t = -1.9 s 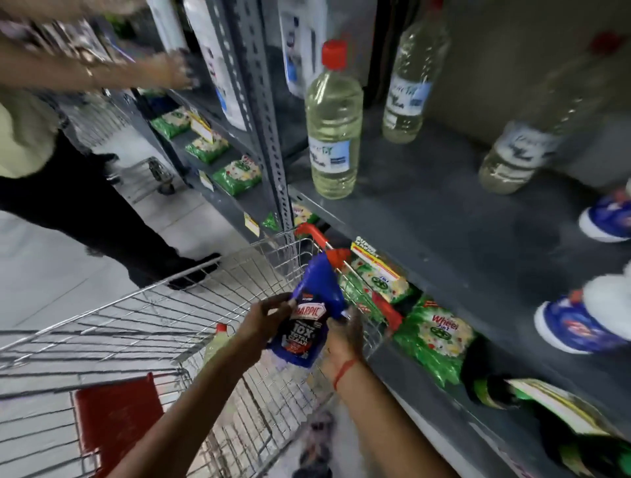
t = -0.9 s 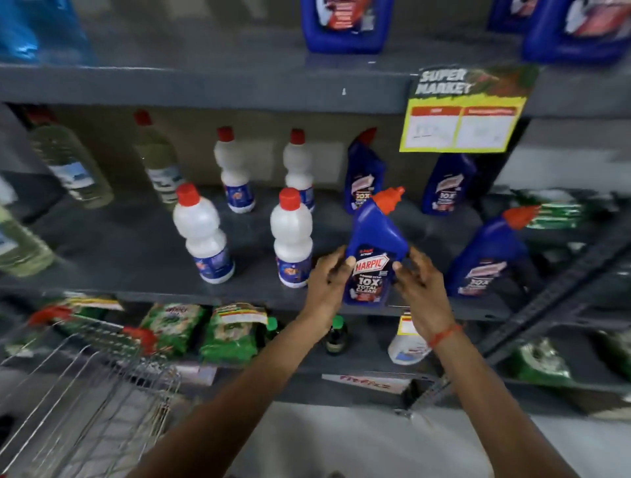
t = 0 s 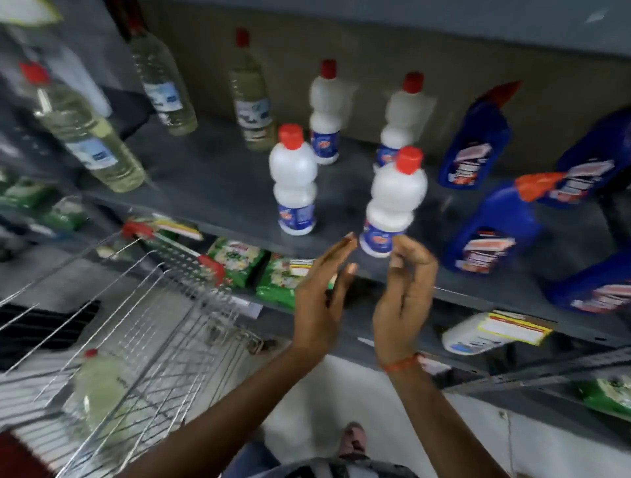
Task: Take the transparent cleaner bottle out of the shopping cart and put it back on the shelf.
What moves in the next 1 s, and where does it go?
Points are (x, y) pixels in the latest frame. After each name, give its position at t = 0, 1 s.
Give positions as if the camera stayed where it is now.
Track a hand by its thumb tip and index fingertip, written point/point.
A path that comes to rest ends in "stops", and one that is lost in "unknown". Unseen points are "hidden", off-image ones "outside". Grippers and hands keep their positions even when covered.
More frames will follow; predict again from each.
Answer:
transparent cleaner bottle with red cap: (99, 394) (128, 403)
left hand: (351, 265)/(352, 241) (88, 417)/(72, 426)
right hand: (397, 262)/(395, 243) (95, 391)/(103, 388)

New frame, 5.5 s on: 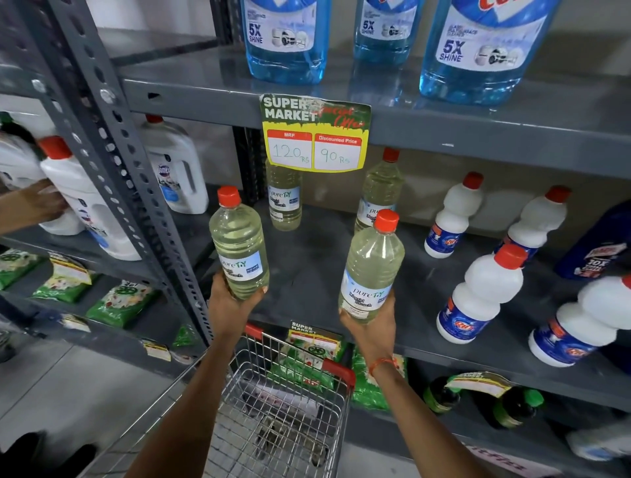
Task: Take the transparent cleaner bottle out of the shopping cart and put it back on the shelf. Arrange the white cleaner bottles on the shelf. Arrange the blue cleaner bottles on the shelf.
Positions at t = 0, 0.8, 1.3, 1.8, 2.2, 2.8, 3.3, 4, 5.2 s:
blue Harpic cleaner bottle: hidden outside outside outside outside outside (623, 322) (621, 312) outside
transparent cleaner bottle with red cap: (372, 268) (357, 274) stops
white cleaner bottle with red cap: (481, 295) (481, 295) (468, 292) (465, 293) (476, 295) stops
left hand: (267, 291)/(232, 274) (396, 331)/(341, 295) (494, 346)/(458, 316) (493, 346)/(447, 310) outside/(620, 332) outside outside outside/(629, 353) outside
right hand: (338, 313)/(374, 281) (436, 333)/(453, 309) (540, 361)/(580, 336) (549, 359)/(579, 339) outside outside outside outside outside

